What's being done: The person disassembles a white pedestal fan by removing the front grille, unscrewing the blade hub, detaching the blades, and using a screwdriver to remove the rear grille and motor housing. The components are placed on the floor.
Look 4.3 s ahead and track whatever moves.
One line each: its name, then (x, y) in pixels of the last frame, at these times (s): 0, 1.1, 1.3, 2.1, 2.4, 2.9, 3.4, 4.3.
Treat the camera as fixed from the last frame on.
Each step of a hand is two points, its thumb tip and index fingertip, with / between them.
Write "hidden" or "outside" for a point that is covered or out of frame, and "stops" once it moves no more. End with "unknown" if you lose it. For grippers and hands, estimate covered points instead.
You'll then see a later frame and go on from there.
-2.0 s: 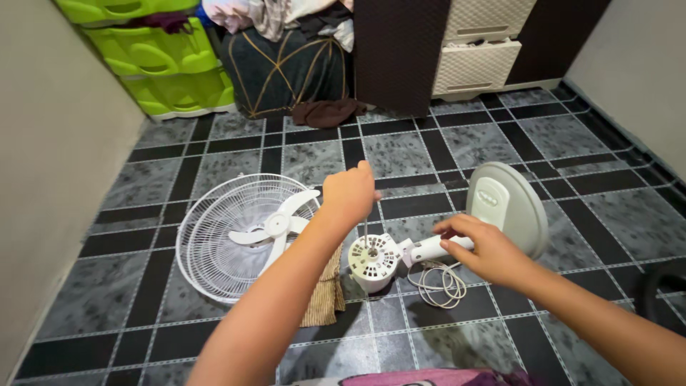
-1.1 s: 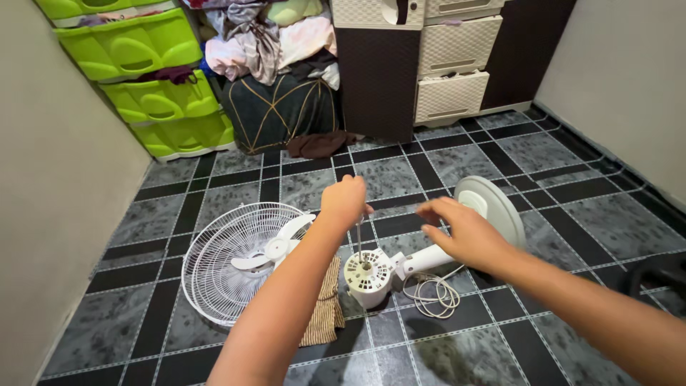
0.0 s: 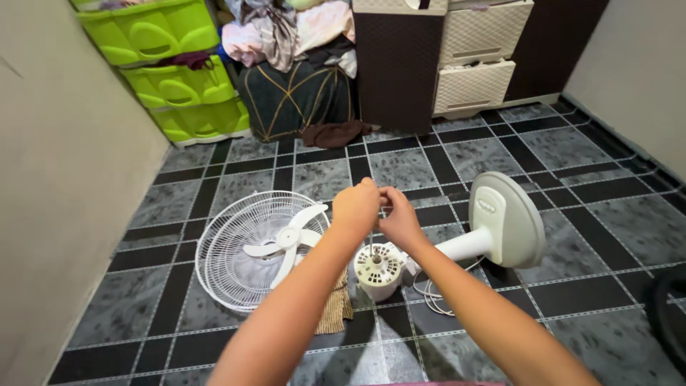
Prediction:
dark-handled screwdriver: (371, 228) (385, 229) (382, 226) (374, 207) (377, 205) (374, 204) (374, 203) (369, 208)
left hand: (384, 203)/(369, 196) (395, 208)/(398, 196) (388, 207)/(391, 196) (378, 192)/(391, 176) (374, 198)/(384, 181) (386, 181)/(373, 171) (376, 186)/(386, 172) (376, 194)/(369, 183)
right hand: (369, 214)/(374, 197) (389, 217)/(394, 196) (385, 209)/(391, 189) (376, 195)/(384, 177) (369, 197)/(381, 181) (373, 201)/(376, 177) (382, 202)/(378, 185) (375, 215)/(369, 190)

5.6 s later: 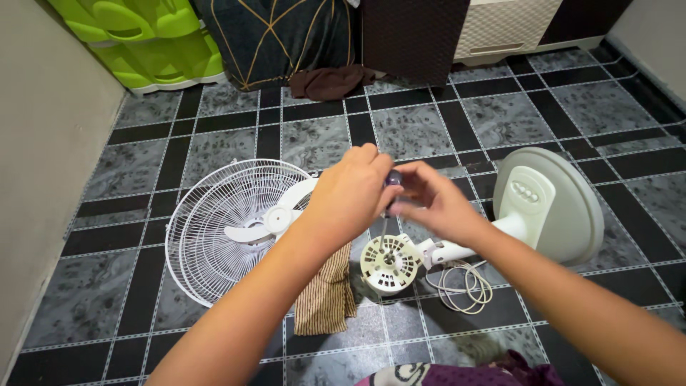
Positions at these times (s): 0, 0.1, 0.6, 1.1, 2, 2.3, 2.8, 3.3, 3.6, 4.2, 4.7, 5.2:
dark-handled screwdriver: (387, 211) (390, 197) (385, 210) (386, 212) (386, 213) (384, 213) (359, 160) (320, 139) (295, 134) (269, 167) (279, 203) (282, 205)
small metal screw: hidden hidden hidden hidden hidden hidden (388, 228) (383, 213) (372, 214) hidden hidden hidden
left hand: (395, 192)/(386, 174) (401, 194)/(386, 174) (392, 195)/(390, 178) (391, 200)/(404, 178) (391, 197)/(400, 169) (391, 195)/(400, 164) (343, 119)/(339, 88) (283, 90)/(278, 64) (251, 84)/(244, 58) (233, 124)/(229, 102) (257, 168)/(253, 151) (260, 172)/(257, 156)
right hand: (395, 213)/(392, 176) (385, 222)/(385, 180) (384, 218)/(383, 179) (386, 215)/(382, 177) (390, 212)/(390, 179) (388, 208)/(387, 172) (405, 210)/(389, 199) (391, 213)/(382, 209) (378, 215)/(372, 212) (337, 247)/(332, 240) (352, 296)/(345, 273) (346, 314)/(340, 286)

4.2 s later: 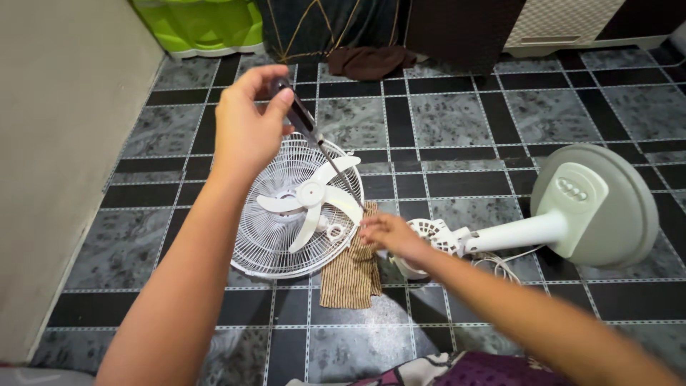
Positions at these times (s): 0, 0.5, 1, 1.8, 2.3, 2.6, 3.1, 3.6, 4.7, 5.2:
dark-handled screwdriver: (318, 143) (319, 181) (320, 184) (383, 192) (412, 209) (421, 213) (423, 222) (428, 224) (421, 244) (421, 232)
left hand: (289, 93)/(286, 70) (301, 144)/(298, 125) (303, 148)/(300, 130) (371, 156)/(373, 130) (407, 182)/(414, 158) (419, 185)/(428, 160) (433, 202)/(440, 173) (431, 214)/(446, 190) (450, 216)/(420, 206) (458, 201)/(417, 193)
right hand: (366, 233)/(361, 225) (371, 282)/(366, 259) (362, 300)/(358, 272) (427, 288)/(416, 279) (446, 275)/(438, 266) (438, 242)/(439, 225) (423, 227)/(427, 194) (417, 228)/(427, 200) (430, 243)/(419, 222) (417, 223)/(421, 199)

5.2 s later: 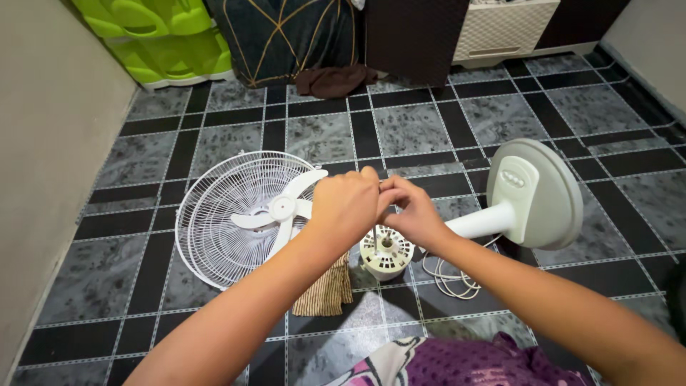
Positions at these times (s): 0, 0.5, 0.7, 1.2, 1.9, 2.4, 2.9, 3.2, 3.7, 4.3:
dark-handled screwdriver: (375, 226) (382, 220) (381, 233) (380, 234) (378, 235) (379, 225) (377, 238) (379, 228) (381, 239) (374, 226)
left hand: (401, 195)/(366, 191) (378, 204)/(390, 188) (391, 207)/(387, 191) (415, 206)/(374, 204) (403, 204)/(382, 188) (379, 208)/(394, 198) (412, 203)/(378, 195) (386, 213)/(403, 200) (417, 194)/(382, 195) (373, 214)/(384, 209)
right hand: (374, 220)/(375, 198) (389, 226)/(379, 198) (380, 226)/(385, 193) (380, 228)/(383, 204) (378, 220)/(377, 196) (385, 209)/(375, 191) (369, 224)/(378, 200) (382, 217)/(373, 201) (369, 223)/(372, 198) (380, 225)/(367, 204)

